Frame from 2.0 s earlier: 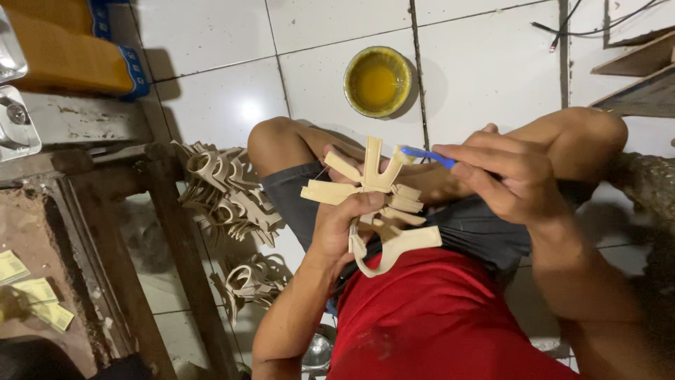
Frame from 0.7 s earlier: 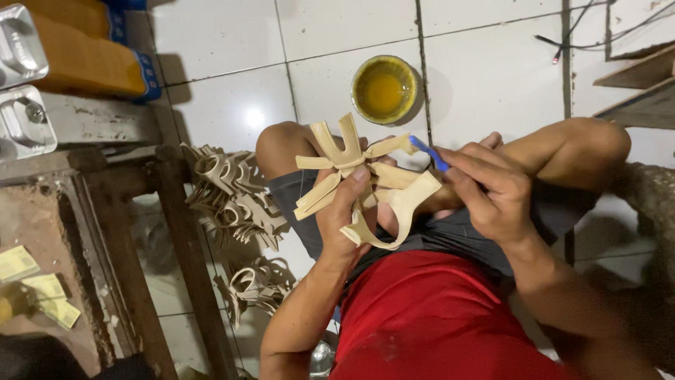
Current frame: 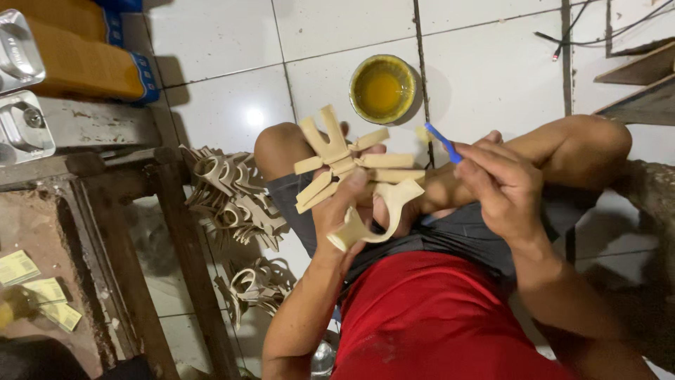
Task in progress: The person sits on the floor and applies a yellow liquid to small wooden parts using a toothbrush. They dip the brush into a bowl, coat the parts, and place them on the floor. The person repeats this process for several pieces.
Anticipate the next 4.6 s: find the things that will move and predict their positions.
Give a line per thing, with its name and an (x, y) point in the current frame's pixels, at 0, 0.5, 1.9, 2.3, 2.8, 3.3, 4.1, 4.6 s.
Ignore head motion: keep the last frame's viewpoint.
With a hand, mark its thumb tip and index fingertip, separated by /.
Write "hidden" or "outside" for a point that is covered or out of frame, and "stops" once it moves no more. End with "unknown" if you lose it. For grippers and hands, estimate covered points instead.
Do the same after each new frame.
blue toothbrush: (446, 145) (427, 151) (428, 152) (438, 149) (389, 95) (504, 84) (454, 146) (516, 113)
beige strappy sandal upper: (353, 174) (348, 174) (336, 169) (328, 168) (316, 174) (307, 154) (332, 150) (344, 130)
left hand: (357, 172)/(352, 141) (350, 159)/(363, 146) (342, 157)/(364, 136) (336, 157)/(354, 134) (344, 178)/(352, 168) (351, 150)/(343, 141) (380, 152)/(367, 139) (336, 141)/(378, 138)
right hand: (466, 162)/(456, 147) (445, 164)/(438, 148) (446, 167)/(442, 148) (449, 168)/(440, 150) (402, 105)/(403, 105) (524, 110)/(518, 103) (468, 155)/(461, 139) (519, 132)/(509, 121)

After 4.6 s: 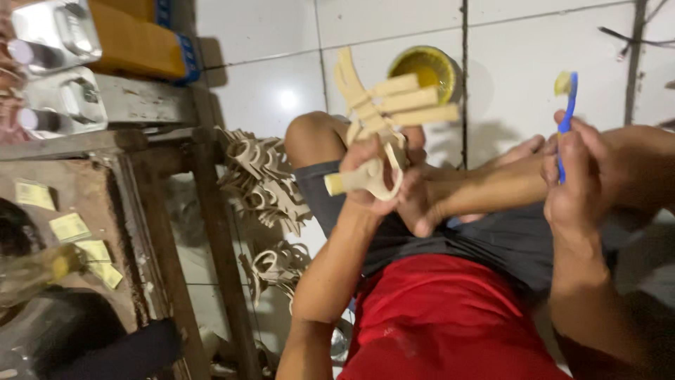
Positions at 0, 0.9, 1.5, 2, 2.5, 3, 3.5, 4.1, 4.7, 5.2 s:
blue toothbrush: (567, 118) outside outside outside (471, 81) (441, 103) stops
beige strappy sandal upper: (378, 125) outside outside stops
left hand: (368, 136)/(412, 135) outside outside/(557, 2) (585, 4)/(586, 10) (403, 164)/(405, 152) (254, 233)/(234, 232) (98, 317)/outside (138, 318)/outside (195, 312)/(156, 354) (197, 311)/(163, 350)
right hand: (569, 138)/(558, 125) outside (659, 118)/(672, 104) (659, 117)/(666, 106) (477, 91)/(476, 87) (483, 63)/(489, 48) (494, 85)/(498, 62) (421, 113)/(420, 93) (170, 336)/(110, 333) (157, 348)/(96, 343)

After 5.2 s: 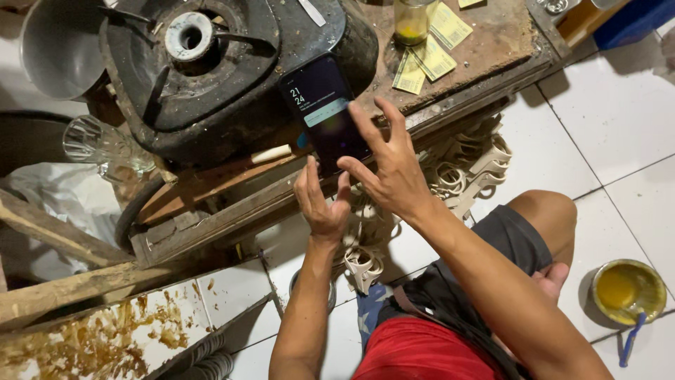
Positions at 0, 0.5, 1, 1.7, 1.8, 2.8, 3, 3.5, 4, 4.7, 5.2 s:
blue toothbrush: (634, 334) (634, 334) (634, 334) (622, 332) (619, 336) outside outside (656, 370) outside outside (640, 298)
beige strappy sandal upper: hidden hidden hidden hidden (490, 122) (615, 329) (631, 312) (644, 324) (640, 346) (619, 344) (549, 286)
left hand: (345, 173)/(311, 160) (344, 174)/(311, 160) (361, 192)/(318, 182) (480, 143)/(475, 139) (487, 142)/(487, 137) (644, 302)/(650, 286) (632, 298)/(625, 294) (622, 291)/(625, 292) (648, 316)/(642, 314) (619, 336)/(623, 321) (536, 255)/(538, 221)
right hand: (338, 163)/(351, 106) (335, 160)/(341, 105) (464, 182)/(502, 143) (586, 336)/(626, 334) (603, 336)/(616, 336) (662, 337)/(646, 328) (660, 330)/outside (614, 336)/(634, 333) (653, 346)/outside (636, 357)/outside (585, 291)/(582, 276)

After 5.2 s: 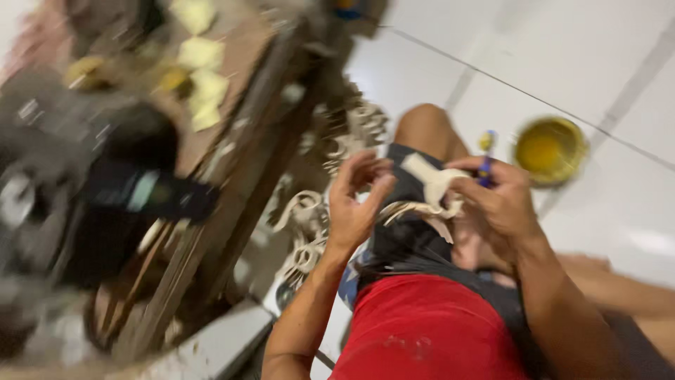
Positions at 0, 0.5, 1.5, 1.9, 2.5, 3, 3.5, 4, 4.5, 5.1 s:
blue toothbrush: (485, 165) (503, 144) (545, 170) (560, 206) (628, 200) (590, 218) (577, 213) (550, 211) (626, 209) outside
beige strappy sandal upper: (428, 194) (443, 179) (479, 182) (494, 171) (506, 237) (520, 253) (495, 238) (504, 237) (520, 223) (528, 233)
left hand: (389, 181)/(374, 154) (199, 183)/(141, 186) (457, 198)/(451, 159) (482, 187)/(492, 162) (518, 203)/(525, 197) (529, 224)/(541, 214) (501, 187)/(501, 192) (505, 185)/(510, 197) (518, 203)/(519, 182) (506, 231)/(521, 197)
right hand: (454, 182)/(450, 169) (472, 160)/(472, 153) (505, 177)/(511, 163) (519, 201)/(534, 182) (588, 205)/(578, 194) (544, 215)/(557, 214) (567, 236)/(561, 197) (558, 230)/(561, 205) (606, 216)/(578, 208) (610, 242)/(607, 233)

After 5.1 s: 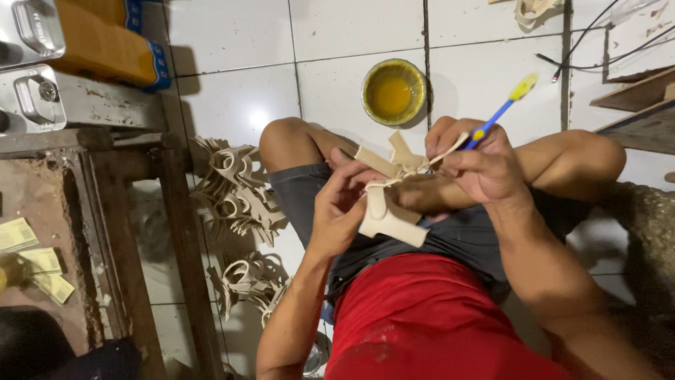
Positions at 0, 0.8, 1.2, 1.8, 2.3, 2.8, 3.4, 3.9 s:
blue toothbrush: (494, 118) (461, 156) (516, 131) (494, 145) (462, 149) (461, 157) (464, 138) (456, 143)
beige strappy sandal upper: (394, 188) (383, 199) (400, 185) (411, 187) (406, 174) (406, 188) (404, 171) (398, 175)
left hand: (379, 197)/(373, 160) (360, 171)/(362, 165) (360, 191)/(360, 144) (397, 198)/(400, 184) (394, 171)/(394, 160) (388, 172)/(392, 170) (402, 181)/(396, 169) (397, 189)/(390, 173)
right hand: (450, 156)/(443, 150) (417, 175)/(414, 168) (470, 168)/(457, 163) (442, 163)/(442, 157) (422, 169)/(422, 166) (425, 179)/(419, 179) (426, 162)/(422, 163) (419, 166)/(415, 168)

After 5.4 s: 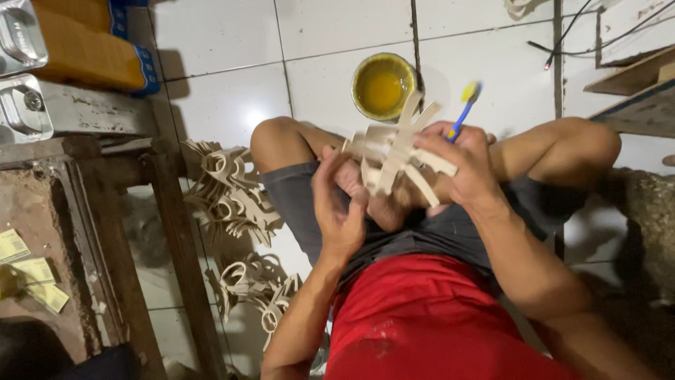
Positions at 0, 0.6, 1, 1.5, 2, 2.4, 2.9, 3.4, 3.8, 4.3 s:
blue toothbrush: (463, 114) (476, 115) (474, 117) (464, 124) (473, 112) (470, 105) (408, 99) (422, 93) (443, 129) (421, 141)
beige strappy sandal upper: (395, 154) (385, 165) (391, 171) (389, 170) (392, 167) (372, 172) (350, 178) (328, 165) (384, 191) (383, 202)
left hand: (367, 188)/(351, 162) (364, 174)/(365, 156) (388, 178)/(386, 162) (397, 168)/(397, 170) (367, 183)/(353, 153) (341, 169)/(334, 151) (327, 169)/(329, 155) (296, 165)/(296, 150) (371, 150)/(375, 138) (367, 152)/(371, 138)
right hand: (422, 140)/(419, 143) (435, 138)/(430, 112) (429, 145)/(429, 140) (419, 154)/(421, 151) (429, 146)/(429, 140) (437, 126)/(426, 124) (417, 110)/(407, 101) (453, 98)/(449, 96) (466, 140)/(458, 127) (441, 149)/(434, 136)

